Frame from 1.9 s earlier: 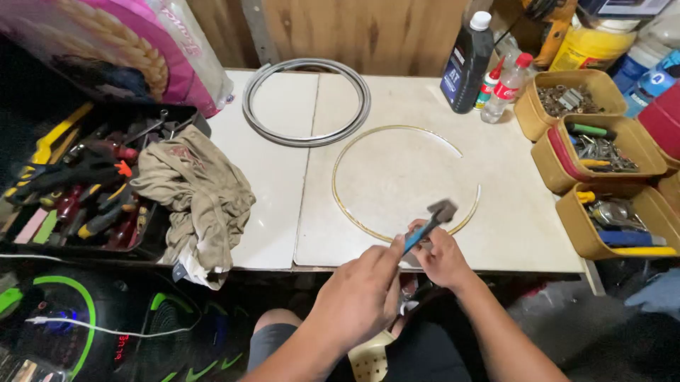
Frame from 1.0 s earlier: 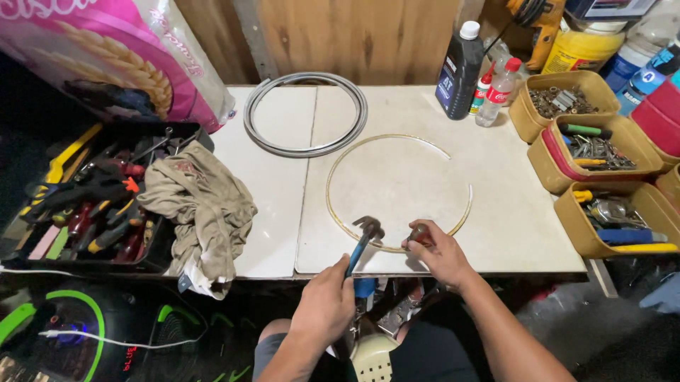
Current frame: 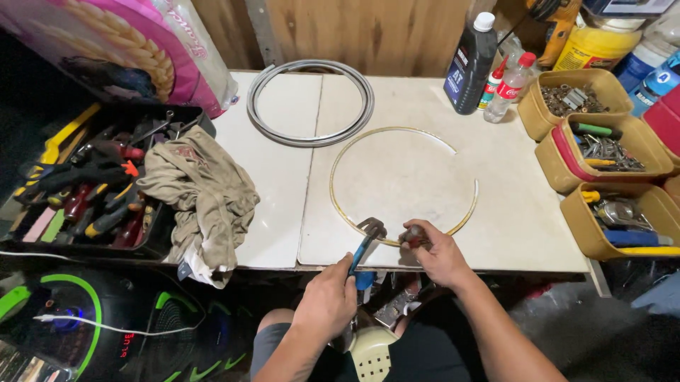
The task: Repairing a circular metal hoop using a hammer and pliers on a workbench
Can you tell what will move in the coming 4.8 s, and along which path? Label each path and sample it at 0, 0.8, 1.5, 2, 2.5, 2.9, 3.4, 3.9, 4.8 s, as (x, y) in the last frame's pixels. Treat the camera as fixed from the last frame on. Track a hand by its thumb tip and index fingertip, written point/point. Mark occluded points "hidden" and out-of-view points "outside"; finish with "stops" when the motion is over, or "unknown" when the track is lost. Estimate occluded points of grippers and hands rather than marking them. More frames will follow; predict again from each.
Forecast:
claw hammer with blue and black handle: (352, 266) (403, 243) (342, 267) (295, 256) (283, 236) stops
stubby red and black screwdriver: (412, 236) (420, 237) (414, 231) (434, 224) (500, 231) hidden hidden hidden (495, 235)
left hand: (352, 279)/(350, 254) (395, 269)/(402, 226) (342, 280)/(339, 254) (300, 266)/(292, 240) (320, 243)/(320, 227) (413, 254)/(413, 248) (402, 261)/(409, 260) (408, 260)/(412, 257) (396, 257)/(399, 255)
right hand: (418, 251)/(405, 228) (410, 244)/(406, 227) (406, 242)/(407, 226) (425, 230)/(428, 218) (483, 228)/(482, 238) (439, 254)/(435, 243) (437, 247)/(435, 246) (436, 246)/(437, 249) (487, 242)/(488, 226)

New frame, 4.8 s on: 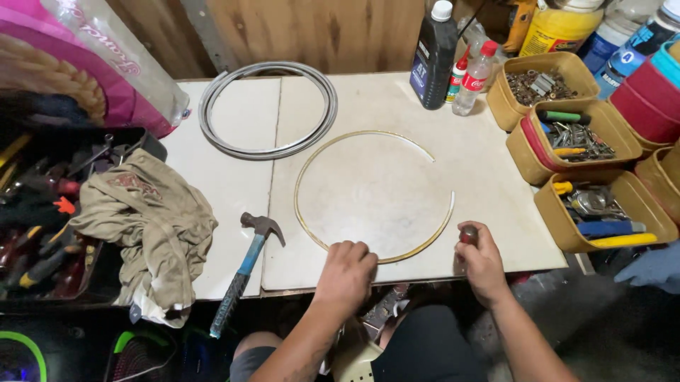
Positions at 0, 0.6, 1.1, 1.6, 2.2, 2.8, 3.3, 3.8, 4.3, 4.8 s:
claw hammer with blue and black handle: (246, 266) (246, 266) (246, 266) (246, 266) (246, 266) (246, 266) (246, 266) (246, 266) (245, 270) (349, 266)
stubby red and black screwdriver: (467, 238) (446, 219) (432, 228) (394, 231) (390, 232) (391, 232) (387, 234) (385, 236) stops
left hand: (367, 271)/(369, 270) (407, 294)/(424, 267) (356, 277)/(353, 272) (369, 258)/(372, 256) (367, 263)/(373, 257) (369, 258)/(372, 258) (370, 260)/(373, 257) (373, 257)/(373, 251) (249, 280)/(242, 272) (352, 278)/(348, 245)
right hand: (460, 246)/(460, 228) (434, 225)/(440, 206) (426, 236)/(431, 215) (390, 241)/(393, 219) (389, 242)/(386, 219) (390, 240)/(388, 220) (385, 244)/(383, 224) (385, 248)/(381, 229) (385, 248)/(381, 228) (384, 248)/(382, 249)

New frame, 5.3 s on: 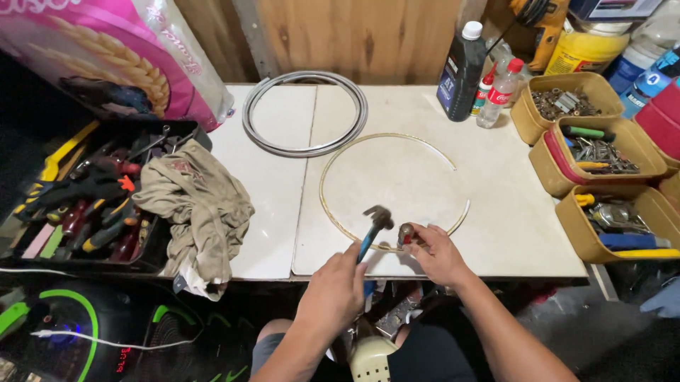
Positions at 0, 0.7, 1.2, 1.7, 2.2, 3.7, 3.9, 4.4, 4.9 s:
claw hammer with blue and black handle: (358, 260) (318, 263) (298, 253) (298, 253) (298, 253) (290, 251) stops
stubby red and black screwdriver: (406, 235) (419, 227) (412, 228) (408, 233) (404, 237) (401, 235) (401, 236) (411, 238) (409, 240)
left hand: (364, 267)/(359, 242) (324, 273)/(317, 248) (390, 255)/(388, 251) (389, 255)/(387, 259) (342, 246)/(332, 230) (291, 265)/(290, 243) (361, 260)/(364, 245) (376, 261)/(386, 256) (382, 255)/(387, 251)

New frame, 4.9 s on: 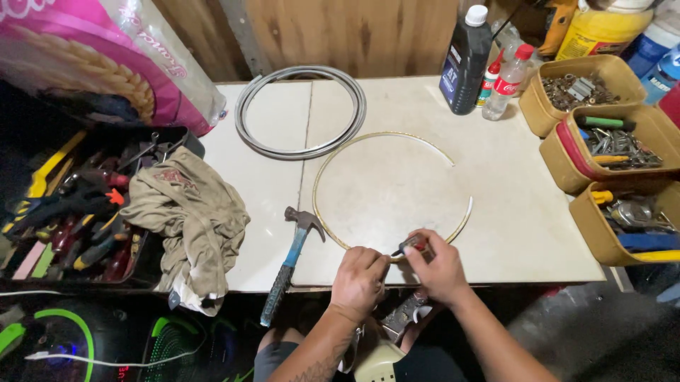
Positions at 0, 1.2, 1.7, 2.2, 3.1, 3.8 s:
claw hammer with blue and black handle: (290, 260) (290, 260) (292, 260) (367, 262) (291, 263) (286, 260)
left hand: (385, 263)/(389, 259) (380, 264)/(377, 253) (297, 278)/(284, 266) (370, 273)/(370, 248) (299, 274)/(291, 252) (393, 276)/(397, 269)
right hand: (408, 250)/(410, 239) (397, 251)/(396, 240) (409, 251)/(412, 245) (408, 254)/(407, 238) (409, 258)/(404, 243) (412, 253)/(408, 239)

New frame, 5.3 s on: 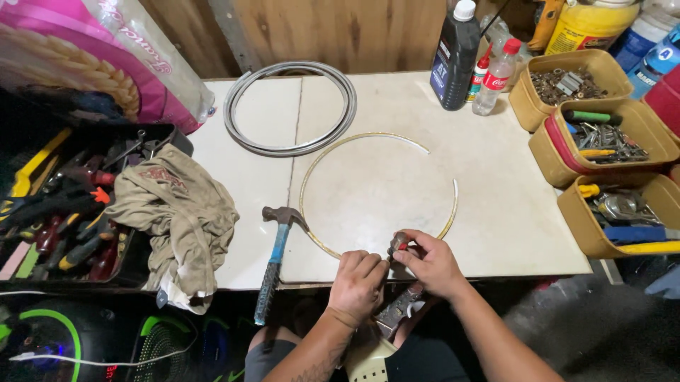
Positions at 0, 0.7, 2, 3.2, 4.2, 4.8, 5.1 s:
claw hammer with blue and black handle: (276, 258) (276, 259) (275, 263) (272, 263) (272, 263) (275, 256) (358, 247)
stubby red and black screwdriver: (399, 243) (394, 248) (396, 242) (427, 229) (390, 249) (393, 232) (393, 231)
left hand: (385, 271)/(387, 264) (293, 268)/(266, 254) (280, 272)/(270, 250) (371, 274)/(378, 265) (375, 275)/(374, 263) (278, 266)/(272, 244) (367, 260)/(362, 229)
right hand: (396, 254)/(395, 239) (392, 259)/(390, 240) (390, 257)/(389, 238) (419, 234)/(423, 225) (382, 261)/(383, 246) (387, 246)/(386, 227) (388, 244)/(387, 226)

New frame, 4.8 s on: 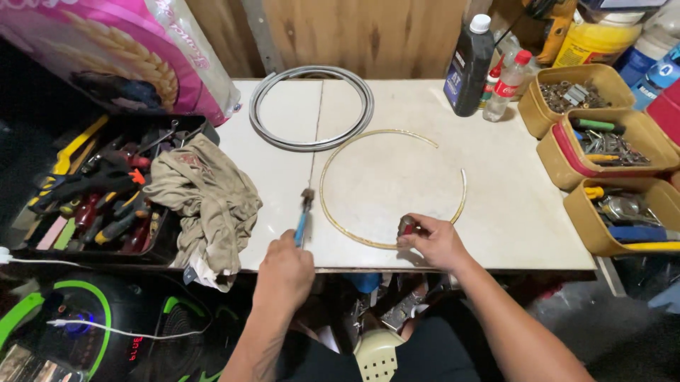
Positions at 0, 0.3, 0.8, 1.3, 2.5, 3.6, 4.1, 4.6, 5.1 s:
claw hammer with blue and black handle: (297, 242) (382, 230) (384, 242) (296, 247) (290, 244) stops
open gold metal hoop: (393, 189) (393, 189) (393, 189) (434, 175) (409, 181) (394, 193) stops
stubby red and black screwdriver: (407, 227) (407, 226) (405, 226) (422, 211) (406, 217) (424, 242) (434, 224) (412, 234) (406, 238)
left hand: (301, 252)/(294, 232) (391, 240)/(384, 216) (388, 250)/(382, 229) (299, 253)/(293, 235) (311, 276)/(299, 257) (385, 258)/(385, 261) (386, 258)/(387, 263) (386, 256)/(387, 263) (387, 257)/(390, 257)
right hand: (401, 240)/(401, 222) (402, 238)/(401, 221) (400, 240)/(400, 222) (415, 225)/(421, 203) (400, 231)/(402, 213) (411, 252)/(416, 232) (422, 233)/(431, 212) (405, 247)/(408, 225) (401, 250)/(403, 231)

